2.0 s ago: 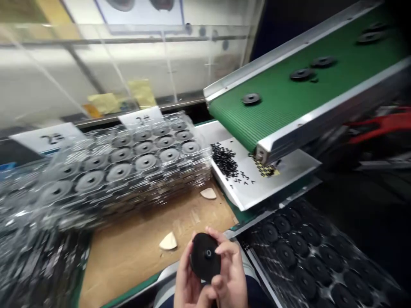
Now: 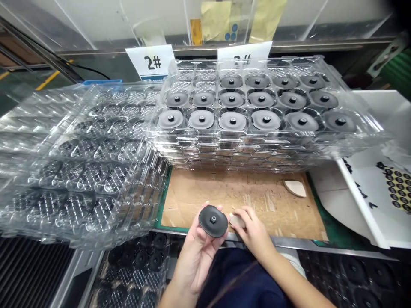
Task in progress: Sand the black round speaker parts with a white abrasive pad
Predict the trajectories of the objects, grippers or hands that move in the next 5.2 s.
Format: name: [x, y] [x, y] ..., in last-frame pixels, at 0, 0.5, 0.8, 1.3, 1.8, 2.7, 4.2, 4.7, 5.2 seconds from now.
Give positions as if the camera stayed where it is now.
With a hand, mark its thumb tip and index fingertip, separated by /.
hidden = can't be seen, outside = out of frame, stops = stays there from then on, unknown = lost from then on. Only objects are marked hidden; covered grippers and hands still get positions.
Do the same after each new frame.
black round speaker part: [213, 221] [220, 235] [229, 236] [252, 242] [267, 242] [246, 230] [254, 243] [271, 261] [264, 252]
white wedge-shaped abrasive pad: [235, 221] [218, 219] [221, 211] [268, 257] [252, 280] [263, 211] [253, 231] [261, 229] [239, 272]
left hand: [201, 225]/[208, 206] [218, 235]/[221, 211] [233, 242]/[231, 213] [254, 256]/[246, 216] [267, 256]/[267, 249] [243, 242]/[236, 210] [243, 259]/[245, 216] [274, 268]/[262, 221] unknown
right hand: [234, 221]/[231, 214] [236, 228]/[225, 219] [242, 240]/[224, 232] [275, 256]/[259, 254] [281, 266]/[261, 276] [267, 220]/[255, 207] [257, 226]/[246, 219] [289, 247]/[257, 247] [299, 269]/[262, 268]

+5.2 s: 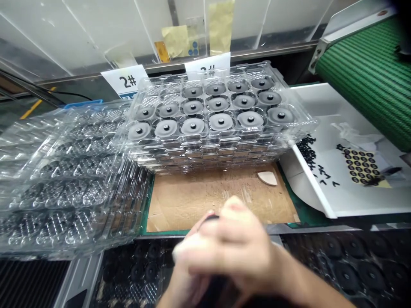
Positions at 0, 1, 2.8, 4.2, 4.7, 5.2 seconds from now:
black round speaker part: [211, 235] [203, 224] hidden [200, 242] [201, 232] [196, 223]
white wedge-shaped abrasive pad: [180, 252] hidden [204, 221] [199, 223] [222, 199] [186, 217]
right hand: [212, 238]/[193, 244] [208, 240]/[192, 232] [221, 218]/[206, 224] [212, 227]/[200, 232] [222, 200]/[215, 197] [206, 218]/[191, 209]

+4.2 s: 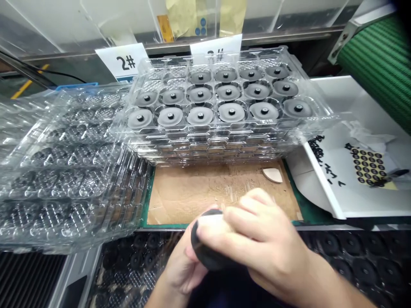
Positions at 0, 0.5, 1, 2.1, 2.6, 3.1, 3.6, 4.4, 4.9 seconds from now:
black round speaker part: [211, 242] [211, 231] [203, 220] [216, 238] [204, 236] [209, 248] [203, 223] [217, 235] [213, 240]
white wedge-shaped abrasive pad: [212, 223] [232, 196] [200, 218] [206, 205] [242, 201] [189, 229] [233, 206] [231, 222] [214, 201]
left hand: [205, 246]/[220, 211] [196, 236]/[215, 208] [197, 221]/[206, 200] [205, 247]/[224, 218] [189, 244]/[212, 212] [200, 252]/[215, 215] [187, 234]/[202, 203] [211, 244]/[218, 212] [198, 244]/[219, 219]
right hand: [229, 230]/[211, 232] [229, 196]/[221, 192] [217, 217]/[200, 206] [225, 208]/[208, 211] [236, 207]/[232, 194] [213, 227]/[194, 227] [230, 208]/[222, 201] [238, 227]/[222, 223] [224, 200]/[209, 200]

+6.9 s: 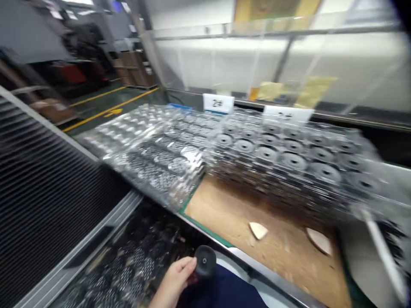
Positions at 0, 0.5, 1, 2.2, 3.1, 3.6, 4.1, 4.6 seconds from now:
black round speaker part: [205, 261] [131, 277] [151, 252] hidden hidden hidden hidden hidden
black round speaker part: hidden hidden [260, 257] [246, 211] [252, 214] [263, 223] [272, 258] [261, 229]
white wedge-shaped abrasive pad: [258, 230] [258, 230] [258, 230] [253, 220] [244, 228] [268, 242] [263, 249] [260, 254]
left hand: [198, 259]/[200, 271] [138, 271]/[136, 267] [157, 257]/[159, 253] [238, 205]/[241, 202] [255, 213]/[252, 206] [259, 222]/[260, 211] [272, 240]/[286, 260] [254, 222]/[261, 219]

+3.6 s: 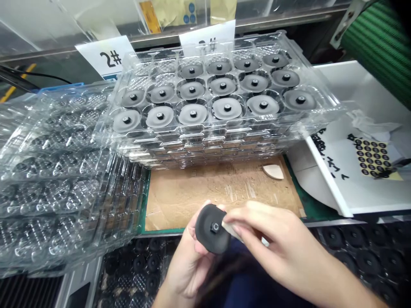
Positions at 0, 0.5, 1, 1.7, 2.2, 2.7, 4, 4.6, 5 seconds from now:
black round speaker part: [213, 228] [233, 277] [216, 233] [210, 242] [218, 250] [217, 248] hidden [200, 225] [191, 223]
white wedge-shaped abrasive pad: [232, 229] [235, 220] [237, 215] [209, 230] [214, 223] [243, 233] [185, 242] [210, 212] [176, 237]
left hand: [203, 244]/[211, 204] [227, 252]/[250, 256] [201, 238]/[215, 212] [213, 246]/[209, 214] [208, 263]/[218, 214] [193, 261]/[218, 219] [204, 257]/[205, 214] [185, 239]/[193, 206] [183, 251]/[191, 214]
right hand: [232, 228]/[219, 229] [224, 246]/[211, 252] [238, 218]/[232, 210] [210, 240]/[195, 240] [229, 246]/[210, 250] [244, 229]/[235, 222] [219, 242]/[196, 246] [216, 219]/[204, 209] [192, 249]/[176, 240]

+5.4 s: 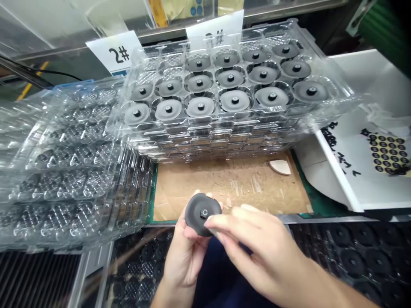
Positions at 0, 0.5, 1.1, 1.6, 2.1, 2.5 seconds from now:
black round speaker part: [204, 214] [207, 207] [196, 194] [201, 200] [198, 207] [208, 209]
white wedge-shaped abrasive pad: [214, 230] [221, 212] [236, 200] [230, 196] [242, 207] [221, 202]
left hand: [195, 219]/[201, 193] [195, 212]/[199, 186] [182, 199]/[185, 180] [194, 210]/[191, 187] [189, 213]/[192, 188] [204, 222]/[197, 189]
right hand: [223, 222]/[210, 219] [228, 213]/[213, 212] [235, 207]/[230, 197] [233, 199]/[225, 191] [242, 206]/[235, 208] [235, 197]/[224, 194]

